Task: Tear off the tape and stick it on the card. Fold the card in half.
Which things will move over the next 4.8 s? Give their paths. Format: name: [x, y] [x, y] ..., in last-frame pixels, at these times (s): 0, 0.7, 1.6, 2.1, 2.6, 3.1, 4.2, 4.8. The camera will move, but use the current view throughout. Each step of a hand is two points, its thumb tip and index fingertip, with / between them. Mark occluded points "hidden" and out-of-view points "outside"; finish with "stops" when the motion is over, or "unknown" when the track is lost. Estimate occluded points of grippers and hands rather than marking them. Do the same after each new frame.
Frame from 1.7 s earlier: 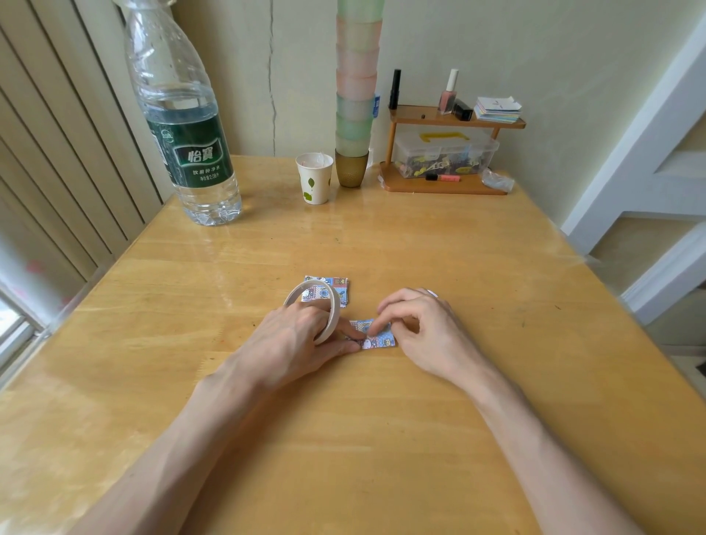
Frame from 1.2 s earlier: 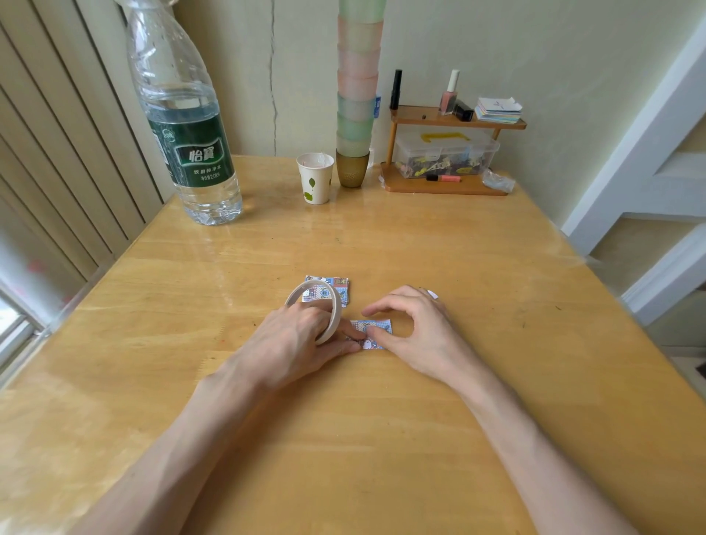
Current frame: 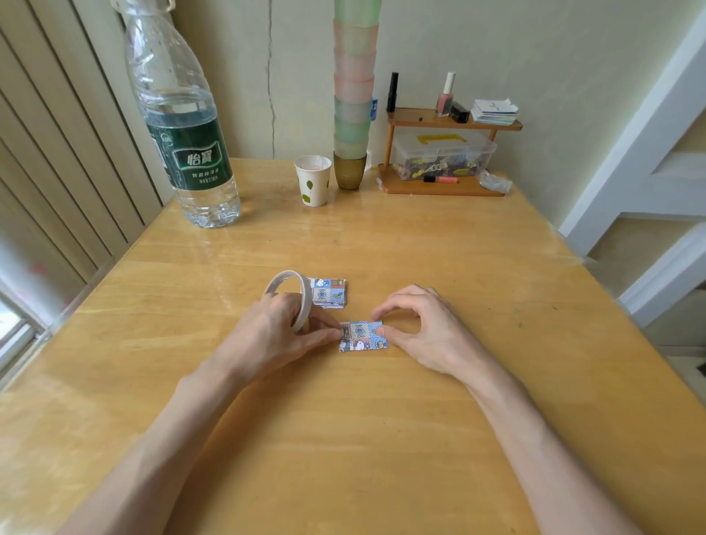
white tape roll: [289, 299] [252, 275] [260, 278] [271, 284] [278, 288] [281, 292] [282, 295] [289, 300]
patterned card with white back: [325, 291] [325, 291] [371, 295] [363, 332] stops
left hand: [343, 332]/[336, 329] [300, 282]/[283, 311] [310, 288]/[309, 296] [315, 301]/[310, 309] [326, 315]/[325, 306] [331, 319]/[327, 312] [327, 324]/[327, 317] [332, 327]/[335, 327]
right hand: [378, 328]/[372, 319] [336, 301]/[337, 276] [384, 287]/[378, 284] [370, 316]/[368, 316] stops

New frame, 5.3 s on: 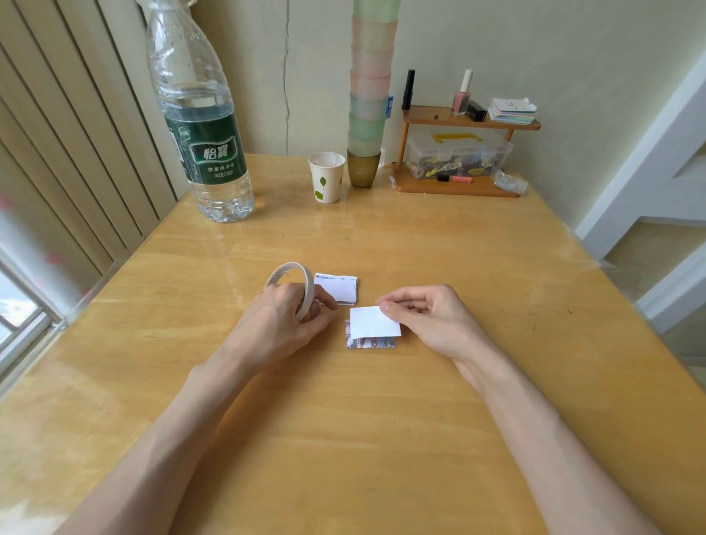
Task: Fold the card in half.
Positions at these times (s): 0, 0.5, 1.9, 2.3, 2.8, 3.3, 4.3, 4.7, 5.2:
white tape roll: [290, 289] [293, 291] [308, 299] [307, 299] [307, 297] [311, 290] [308, 287] stops
patterned card with white back: [374, 322] [370, 331] [370, 333] [368, 335] [371, 337] [369, 308] [361, 302] [363, 299] [373, 297]
left hand: [331, 310]/[331, 311] [333, 314]/[331, 315] [355, 329]/[346, 329] [357, 330]/[345, 332] [355, 326]/[348, 314] [359, 304]/[344, 323] [358, 295]/[339, 317] [360, 290]/[342, 314] [362, 290]/[348, 310]
right hand: [381, 303]/[377, 304] [376, 310]/[374, 314] [376, 315]/[373, 318] [362, 328]/[368, 306] [373, 338]/[375, 321] [370, 307]/[375, 308] [368, 293]/[370, 295] [368, 290]/[373, 301] [367, 290]/[375, 310]

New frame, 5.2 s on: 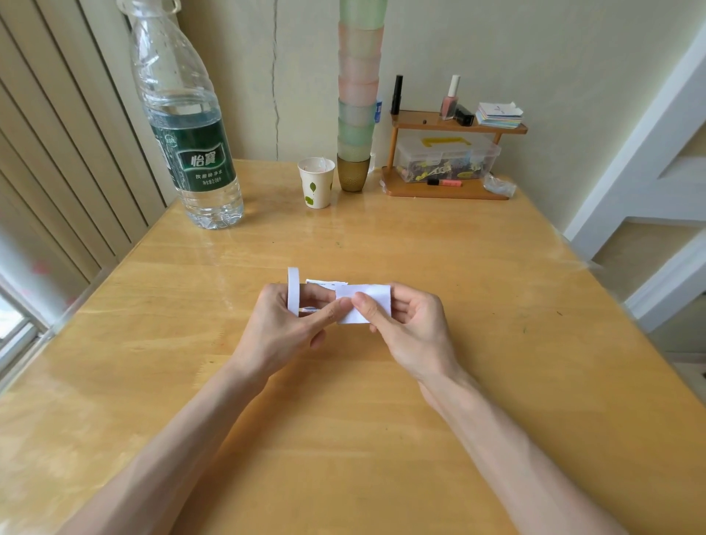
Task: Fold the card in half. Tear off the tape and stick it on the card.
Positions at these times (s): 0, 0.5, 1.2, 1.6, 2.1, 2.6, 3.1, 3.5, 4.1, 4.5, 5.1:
white tape roll: [293, 291] [292, 290] [291, 290] [295, 292] [294, 293] [292, 292] [294, 293] [291, 291] [233, 271] [176, 282] [202, 268]
patterned card with white back: [363, 303] [360, 300] [359, 302] [362, 304] [362, 306] [361, 306] [362, 302] [359, 304] [282, 296] [212, 302] [226, 303]
left hand: [351, 296]/[338, 316] [348, 296]/[333, 314] [347, 295]/[332, 311] [349, 301]/[335, 315] [349, 302]/[335, 316] [348, 301]/[333, 315] [347, 298]/[333, 314] [344, 299]/[332, 314] [277, 277]/[276, 280] [216, 289]/[223, 287] [244, 273]/[255, 271]
right hand: [357, 296]/[365, 316] [369, 292]/[371, 310] [360, 295]/[370, 314] [358, 291]/[365, 313] [356, 292]/[388, 324] [367, 288]/[379, 314] [357, 298]/[363, 308] [361, 297]/[367, 307] [337, 305]/[336, 285] [314, 304]/[310, 283] [335, 301]/[334, 306]

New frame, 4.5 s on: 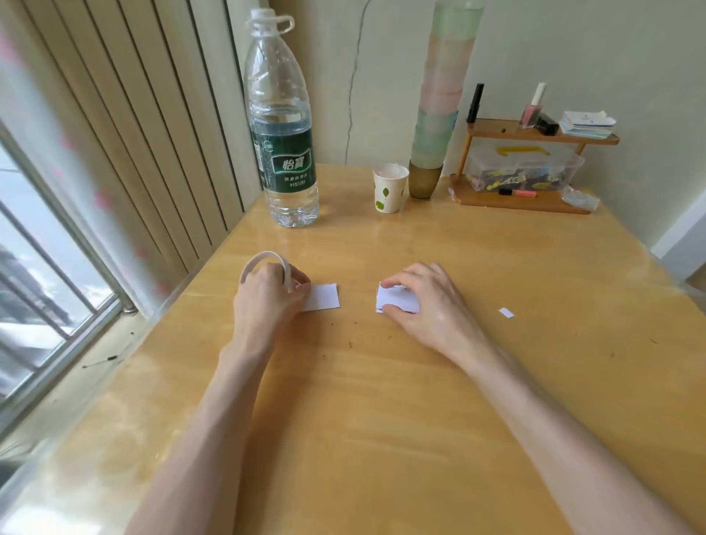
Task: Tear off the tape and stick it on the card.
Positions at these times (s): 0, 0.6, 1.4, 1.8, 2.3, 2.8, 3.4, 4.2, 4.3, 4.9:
white tape roll: [266, 275] [292, 264] [388, 306] [417, 290] [423, 292] [418, 292] [410, 287] [409, 280] [410, 281] [410, 287]
patterned card with white back: [319, 297] [339, 299] stops
left hand: [299, 284]/[305, 282] [327, 272]/[337, 270] [425, 347]/[410, 350] [417, 301]/[437, 308] [418, 306]/[447, 307] [419, 312]/[430, 322] [424, 310]/[430, 319] [415, 295]/[411, 322] [414, 295]/[411, 322] [416, 293]/[421, 309]
right hand: [389, 306]/[385, 286] [408, 305]/[407, 310] [411, 295]/[390, 271] [446, 281]/[434, 271] [448, 277]/[442, 268] [433, 291]/[433, 275] [422, 299]/[428, 280] [427, 293]/[434, 273] [428, 294]/[432, 280] [432, 290]/[428, 289]

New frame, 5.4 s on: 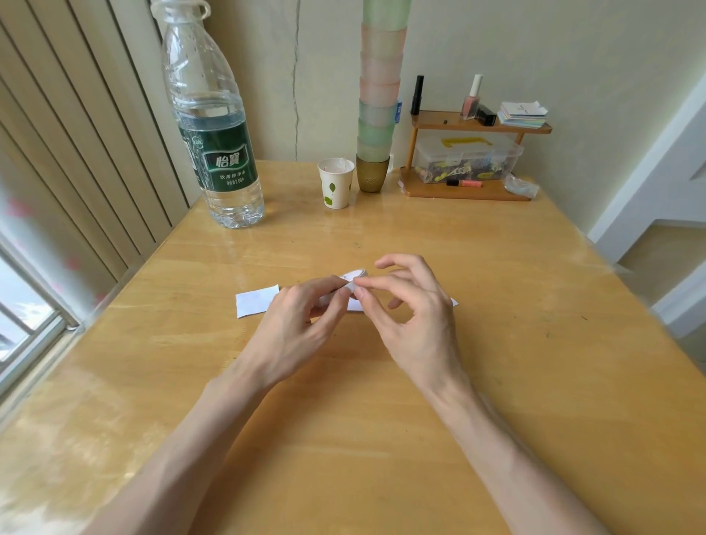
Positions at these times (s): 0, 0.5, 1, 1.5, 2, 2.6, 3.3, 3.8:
white tape roll: [346, 283] [348, 282] [347, 283] [348, 288] [363, 303] [360, 341] [312, 288] [308, 285]
small piece of white tape: hidden [357, 286] [357, 286] [351, 286] [374, 250] [350, 266] [375, 285] [371, 283]
left hand: [345, 287]/[347, 312] [347, 283]/[351, 304] [346, 283]/[353, 307] [350, 288]/[346, 322] [348, 273]/[351, 310] [377, 290]/[420, 308] [362, 279]/[364, 295] [360, 279]/[362, 292]
right hand: [361, 289]/[358, 279] [355, 295]/[360, 280] [357, 290]/[355, 275] [361, 291]/[360, 294] [371, 284]/[373, 249] [366, 310]/[354, 269] [377, 280]/[377, 288] [383, 279]/[378, 287]

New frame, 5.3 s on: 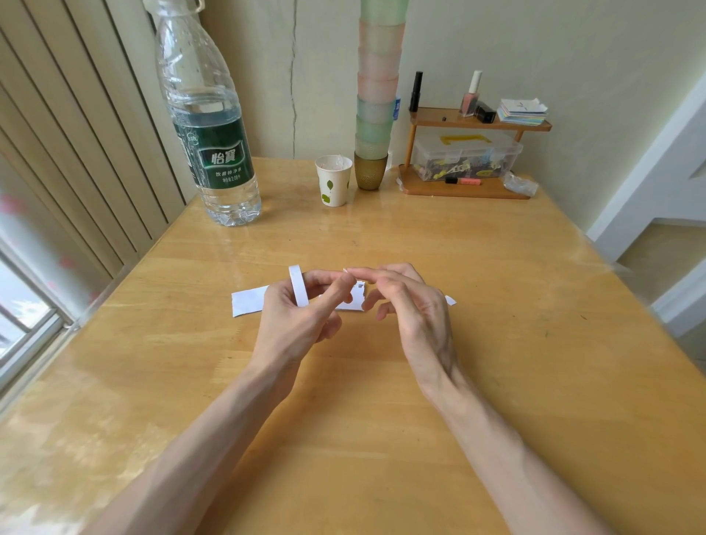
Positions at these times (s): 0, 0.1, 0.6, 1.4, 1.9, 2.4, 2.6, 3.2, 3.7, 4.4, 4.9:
white tape roll: [298, 287] [297, 287] [296, 286] [285, 282] [277, 276] [282, 277] stops
left hand: [348, 274]/[348, 292] [347, 274]/[347, 292] [345, 277]/[345, 291] [348, 273]/[335, 285] [347, 273]/[335, 278] [343, 277]/[337, 283] [341, 281]/[336, 288] [345, 271]/[340, 283] stops
right hand: [388, 275]/[352, 269] [387, 275]/[351, 271] [387, 276]/[351, 273] [381, 285]/[348, 274] [378, 287]/[345, 268] stops

